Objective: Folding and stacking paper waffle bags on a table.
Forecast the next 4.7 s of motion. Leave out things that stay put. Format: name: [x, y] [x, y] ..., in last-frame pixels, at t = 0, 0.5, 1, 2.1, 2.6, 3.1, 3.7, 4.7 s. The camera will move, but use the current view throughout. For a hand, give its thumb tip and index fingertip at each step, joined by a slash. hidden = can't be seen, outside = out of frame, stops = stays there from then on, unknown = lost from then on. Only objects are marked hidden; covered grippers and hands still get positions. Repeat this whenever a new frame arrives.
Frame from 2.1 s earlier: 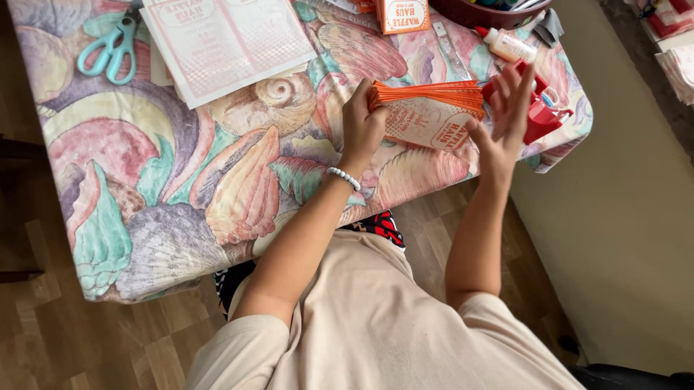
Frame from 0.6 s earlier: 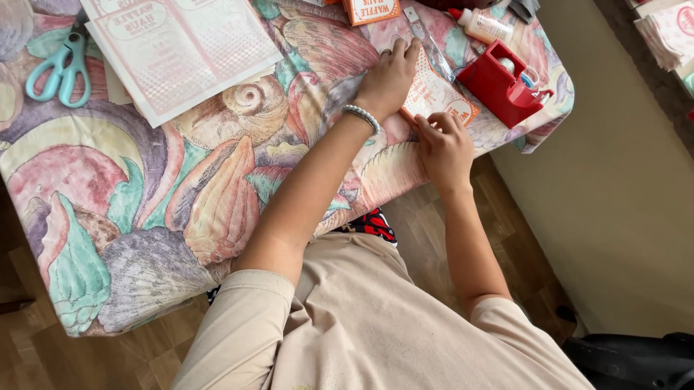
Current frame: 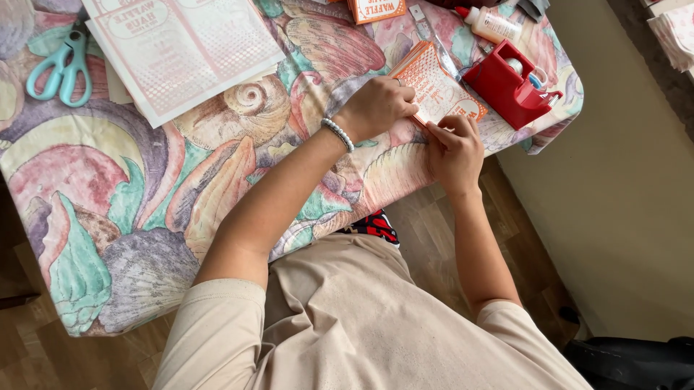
bunch of unfolded printed waffle bag sheets: [186, 46] [186, 46] [186, 46] [186, 46] [186, 46] [174, 43] [162, 27] [158, 2]
left hand: [407, 104]/[402, 116] [409, 117]/[457, 76] [393, 107]/[434, 81] [408, 93]/[429, 70] [396, 89]/[429, 71] [29, 106]/[55, 133] [173, 93]/[185, 92] [189, 91]/[179, 84]
right hand: [428, 129]/[427, 125] [425, 132]/[425, 123] [421, 134]/[447, 79] [414, 132]/[409, 118] [411, 115]/[421, 108] [197, 101]/[183, 91] [210, 4]/outside [195, 9]/[215, 18]

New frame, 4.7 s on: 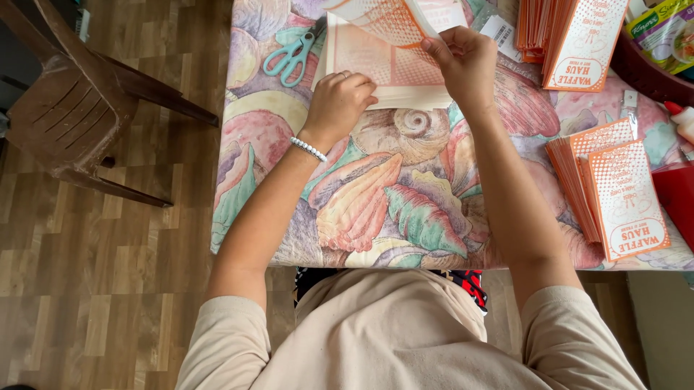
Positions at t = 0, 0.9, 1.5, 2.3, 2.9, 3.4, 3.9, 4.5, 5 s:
bunch of unfolded printed waffle bag sheets: [390, 27] [383, 67] [380, 48] [428, 155] [416, 159] [414, 167] [424, 165] [414, 164] [420, 167]
left hand: [376, 100]/[373, 92] [379, 90]/[379, 82] [394, 82]/[368, 51] [352, 155]/[355, 169] [345, 169]/[353, 159] [347, 178]/[351, 175] [356, 173]/[357, 163] [345, 170]/[352, 168] [354, 155]/[360, 158]
right hand: [420, 40]/[430, 50] [410, 67]/[404, 57] [415, 50]/[412, 59] [449, 175]/[479, 157] [452, 169]/[466, 162] [449, 174]/[455, 172] [454, 176]/[463, 174] [450, 174]/[472, 153] [472, 190]/[602, 163]

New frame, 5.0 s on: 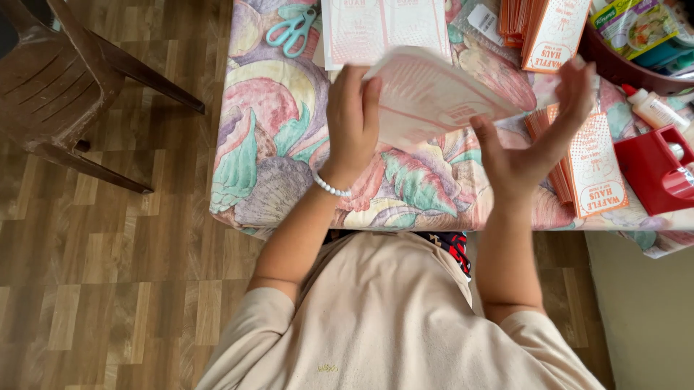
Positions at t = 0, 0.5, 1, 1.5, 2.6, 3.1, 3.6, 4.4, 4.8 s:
bunch of unfolded printed waffle bag sheets: [429, 100] [403, 108] [405, 109] [407, 113] [400, 116] [401, 116] [416, 188] [404, 162] [400, 150]
left hand: [375, 78]/[378, 86] [357, 100]/[307, 44] [341, 97]/[343, 93] [343, 102]/[348, 104] [344, 110]/[347, 119] [345, 112]/[348, 122] [347, 153]/[344, 127] [347, 117]/[355, 115] [365, 120]/[357, 97]
right hand: [477, 115]/[589, 74] [450, 103]/[459, 101] [452, 110]/[464, 104] [449, 112]/[468, 108] [459, 112]/[506, 66] [424, 74]/[423, 75] [426, 123]/[422, 118] [404, 115]/[404, 112] [417, 101]/[415, 105]

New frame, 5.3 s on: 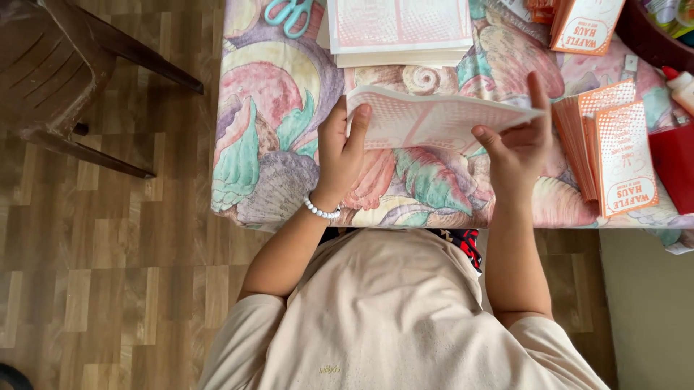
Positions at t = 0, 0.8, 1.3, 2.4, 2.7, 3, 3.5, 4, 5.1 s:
bunch of unfolded printed waffle bag sheets: [425, 121] [416, 117] [412, 124] [409, 120] [409, 124] [410, 129] [426, 174] [425, 166] [425, 164]
left hand: [366, 109]/[361, 130] [363, 118]/[360, 130] [359, 123]/[358, 135] [342, 117]/[350, 113] [344, 121]/[350, 114] [346, 123]/[349, 132] [363, 162]/[359, 172] [366, 120]/[370, 118] [365, 122]/[371, 120]
right hand: [478, 128]/[535, 80] [452, 87]/[453, 91] [451, 85]/[456, 89] [456, 126]/[497, 76] [460, 115]/[487, 76] [433, 99]/[433, 96] [460, 119]/[452, 123] [423, 111]/[420, 109] [457, 109]/[430, 108]

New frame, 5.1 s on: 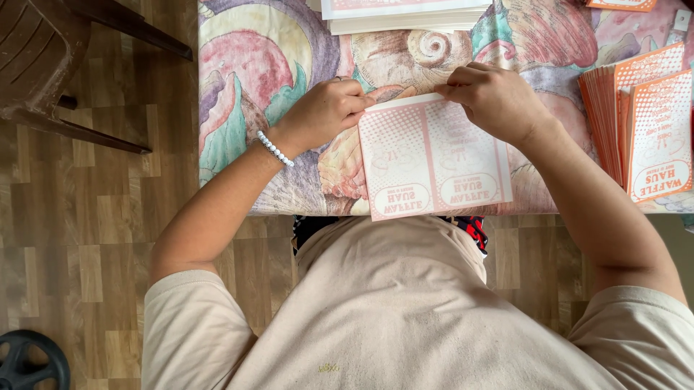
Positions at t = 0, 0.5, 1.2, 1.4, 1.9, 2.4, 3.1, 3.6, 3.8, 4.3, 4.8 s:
left hand: [365, 109]/[372, 107] [362, 111]/[376, 104] [366, 112]/[350, 127] [366, 111]/[359, 119] [359, 105]/[351, 127] [360, 130]/[392, 116] [399, 143]/[401, 103] [410, 141]/[420, 100] [405, 141]/[421, 103] [406, 144]/[424, 103] [417, 135]/[417, 119]
right hand: [470, 91]/[439, 90] [465, 93]/[447, 97] [449, 111]/[409, 102] [448, 110]/[408, 103] [443, 112]/[401, 104] [444, 111]/[401, 104] [444, 112]/[425, 101] [457, 103]/[460, 105] [462, 106]/[468, 111] stops

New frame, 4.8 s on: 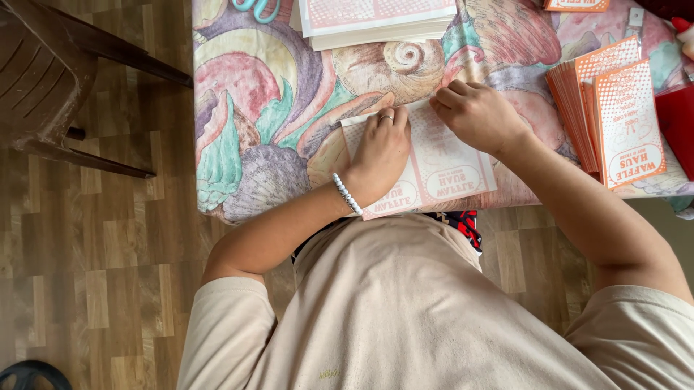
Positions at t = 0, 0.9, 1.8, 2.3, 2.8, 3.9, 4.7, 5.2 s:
bunch of unfolded printed waffle bag sheets: [418, 157] [418, 156] [417, 155] [419, 153] [420, 153] [401, 81] [419, 133] [419, 145]
left hand: [399, 137]/[398, 122] [400, 134]/[395, 122] [405, 124]/[405, 121] [408, 114]/[423, 102] [407, 119]/[425, 97] [348, 97]/[346, 87] [336, 154]/[354, 162] [340, 153]/[360, 139]
right hand: [440, 104]/[447, 110] [434, 105]/[428, 100] [462, 98]/[452, 98] [453, 95]/[457, 102] [464, 99]/[455, 95] [447, 95]/[466, 17] [442, 141]/[482, 100] [435, 139]/[482, 88]

